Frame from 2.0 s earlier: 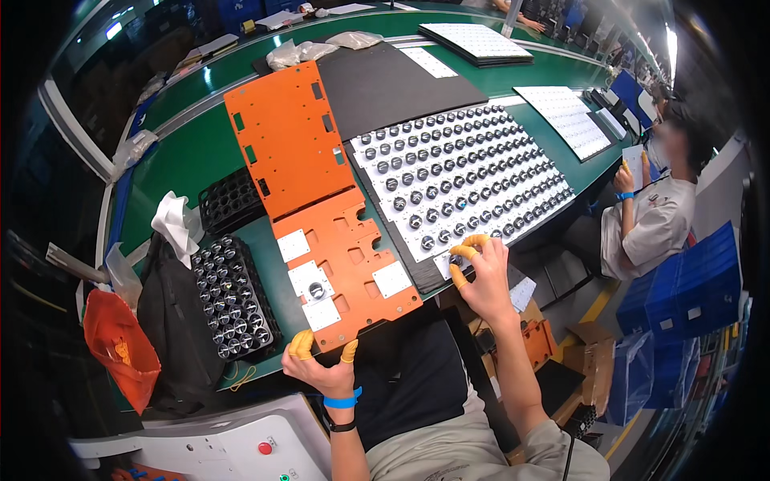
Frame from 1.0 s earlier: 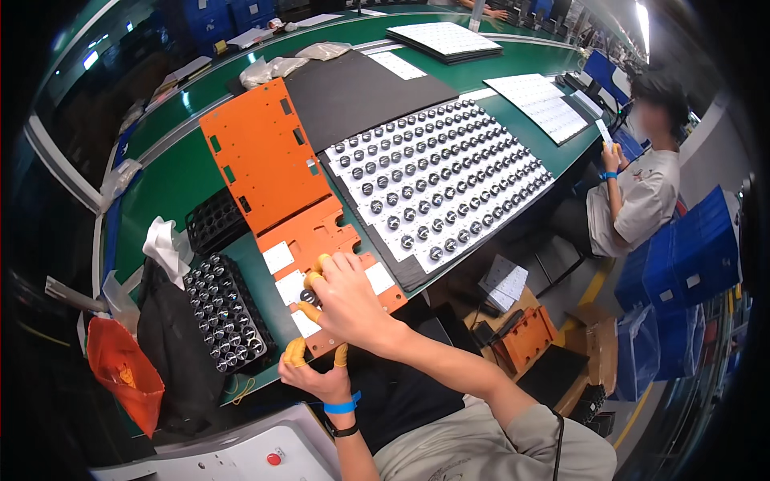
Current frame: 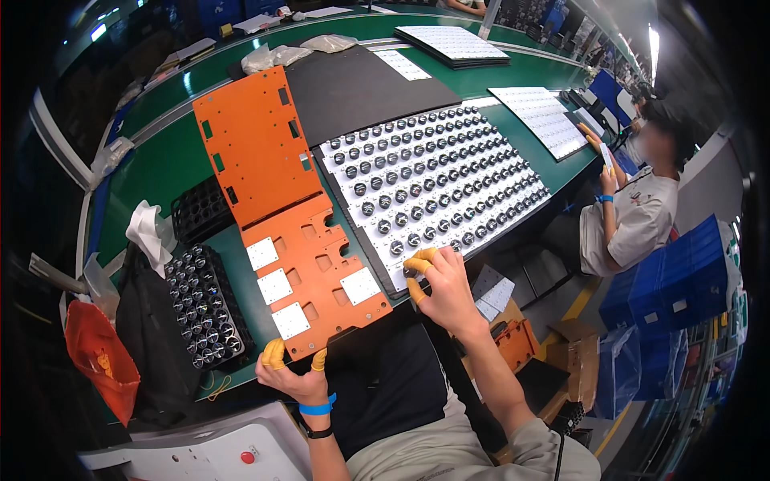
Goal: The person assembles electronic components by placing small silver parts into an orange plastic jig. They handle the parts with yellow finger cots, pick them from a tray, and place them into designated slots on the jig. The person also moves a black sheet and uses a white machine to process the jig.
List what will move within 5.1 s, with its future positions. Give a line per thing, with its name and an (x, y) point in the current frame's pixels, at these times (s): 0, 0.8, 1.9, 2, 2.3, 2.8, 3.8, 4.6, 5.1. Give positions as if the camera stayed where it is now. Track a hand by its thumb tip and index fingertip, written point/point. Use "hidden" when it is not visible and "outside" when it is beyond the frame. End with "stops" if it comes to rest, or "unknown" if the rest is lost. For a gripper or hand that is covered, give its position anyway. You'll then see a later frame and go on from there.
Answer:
black foam sheet: hidden hidden hidden hidden hidden hidden (467, 379) (441, 368) (413, 355)
left hand: (329, 346)/(279, 341) (333, 345)/(283, 342) (336, 345)/(286, 342) (337, 345)/(286, 342) (332, 345)/(281, 342) (318, 342)/(273, 338) (295, 341)/(259, 334) (304, 341)/(267, 336) (310, 346)/(270, 338)
right hand: (413, 280)/(411, 265) (414, 280)/(413, 260) (371, 284)/(382, 272) (370, 285)/(381, 273) (364, 285)/(377, 275) (376, 297)/(386, 281) (451, 379)/(468, 367) (456, 379)/(466, 377) (437, 393)/(442, 392)

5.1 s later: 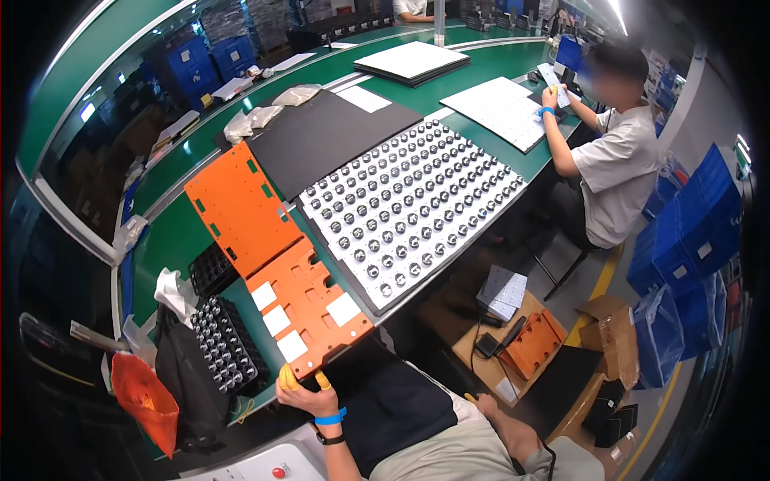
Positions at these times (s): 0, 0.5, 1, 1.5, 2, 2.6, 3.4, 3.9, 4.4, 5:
black foam sheet: (439, 367) (451, 361) hidden hidden hidden hidden (450, 354) (450, 354) (450, 354) (451, 348)

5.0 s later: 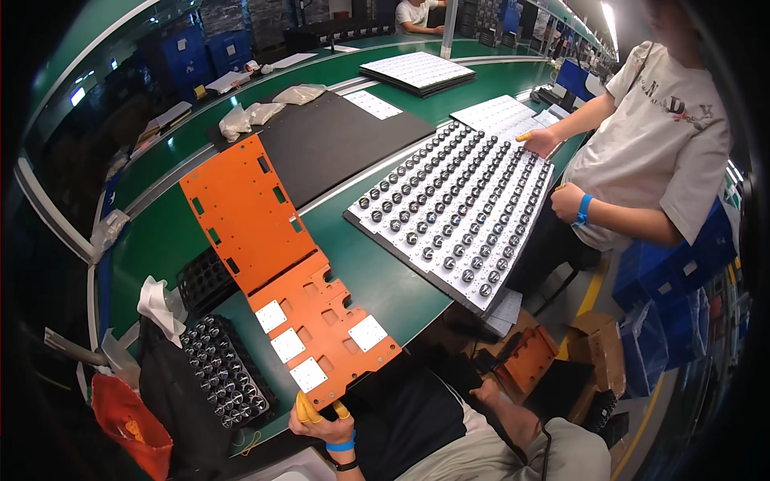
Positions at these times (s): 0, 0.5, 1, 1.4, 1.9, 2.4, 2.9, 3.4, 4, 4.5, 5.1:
black foam sheet: (448, 363) (438, 366) (437, 366) (439, 365) (443, 363) (442, 365) hidden hidden (463, 367) (580, 348) (609, 249)
left hand: (336, 396)/(302, 393) (335, 396)/(301, 393) (337, 396)/(303, 392) (337, 397)/(303, 393) (337, 397)/(303, 393) (339, 396)/(305, 392) (352, 383)/(322, 375) (350, 374)/(318, 367) (350, 387)/(320, 380) (338, 397)/(305, 389) (434, 406)/(437, 393)
right hand: (470, 392)/(480, 386) (457, 394)/(467, 392) (459, 392)/(467, 391) (463, 391)/(464, 388) (470, 384)/(473, 380) (467, 386)/(473, 384) (427, 359)/(433, 353) (401, 355)/(401, 347) (487, 352)/(484, 343) (628, 340)/(632, 327) (694, 302)/(691, 288)

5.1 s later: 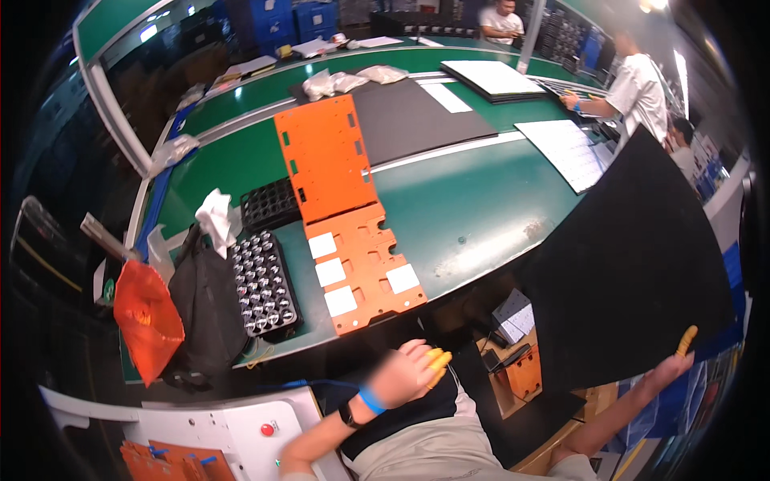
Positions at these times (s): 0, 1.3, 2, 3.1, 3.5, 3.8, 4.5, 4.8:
black foam sheet: (626, 277) (519, 252) (488, 213) (476, 204) stops
white square board with lens: (402, 278) (402, 278) (402, 278) (401, 280) (462, 206) (504, 206) (509, 169) (510, 151)
left hand: (437, 369)/(444, 355) (479, 346)/(497, 325) (468, 293)/(465, 264) (469, 291)/(464, 273) (471, 286)/(459, 262) (469, 287)/(457, 264) (467, 294)/(455, 267) (468, 302)/(454, 274)
right hand: (690, 349)/(692, 337) (601, 280)/(592, 273) (540, 263)/(540, 270) (418, 272)/(422, 270) (470, 213)/(473, 214) (516, 209)/(515, 203) (508, 172)/(519, 170) (510, 154)/(517, 151)

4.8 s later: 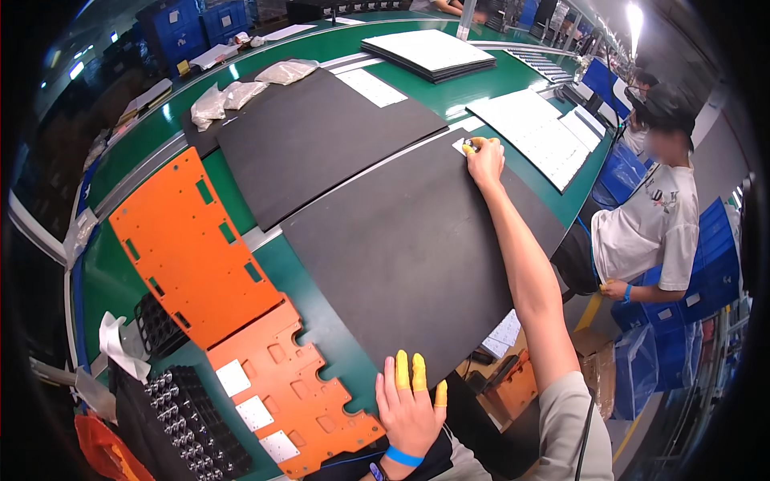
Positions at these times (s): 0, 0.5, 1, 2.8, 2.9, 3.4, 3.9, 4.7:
white square board with lens: (232, 378) (232, 378) (232, 378) (231, 364) (231, 365) (323, 307) (382, 301) (382, 301)
white square board with lens: (279, 446) (279, 446) (279, 446) (279, 446) (279, 446) (279, 446) (279, 446) (359, 313)
left hand: (441, 385)/(416, 359) (447, 385)/(421, 360) (445, 379)/(425, 351) (436, 363)/(419, 337) (436, 364)/(418, 337) (436, 364)/(420, 339) (435, 361)/(421, 333) (437, 369)/(420, 340)
right hand: (466, 149)/(474, 142) (463, 136)/(475, 133) (401, 181)/(409, 160) (231, 365)/(247, 338) (230, 363)/(245, 341) (333, 301)/(335, 305) (298, 370)/(311, 351) (380, 289)/(374, 273)

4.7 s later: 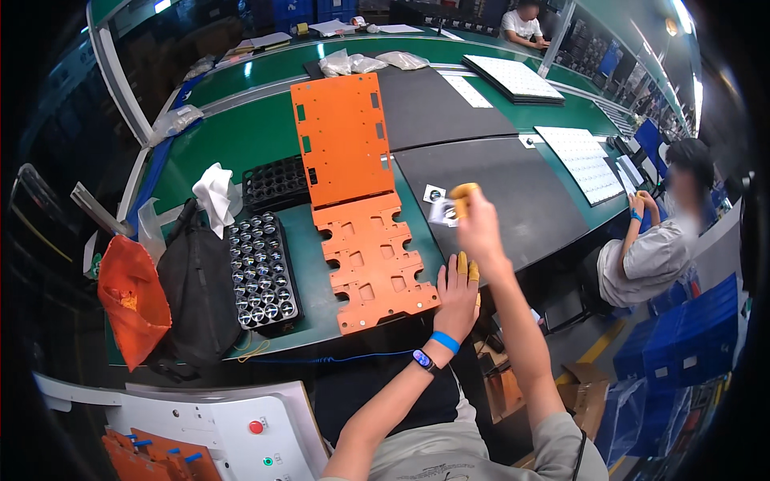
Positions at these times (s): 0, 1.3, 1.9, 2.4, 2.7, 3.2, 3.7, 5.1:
white square board with lens: (458, 216) (458, 216) (458, 216) (458, 216) (458, 216) (470, 195) (517, 153) (518, 145)
white square board with lens: (445, 212) (519, 151) (524, 145) (523, 143) (523, 139) (523, 139) (523, 139) hidden
right hand: (459, 207)/(457, 195) (520, 154)/(527, 153) (524, 148)/(531, 146) (526, 146)/(533, 147) (488, 170)/(497, 170) (466, 197)/(475, 189) (513, 155)/(520, 150) (516, 147)/(521, 140)

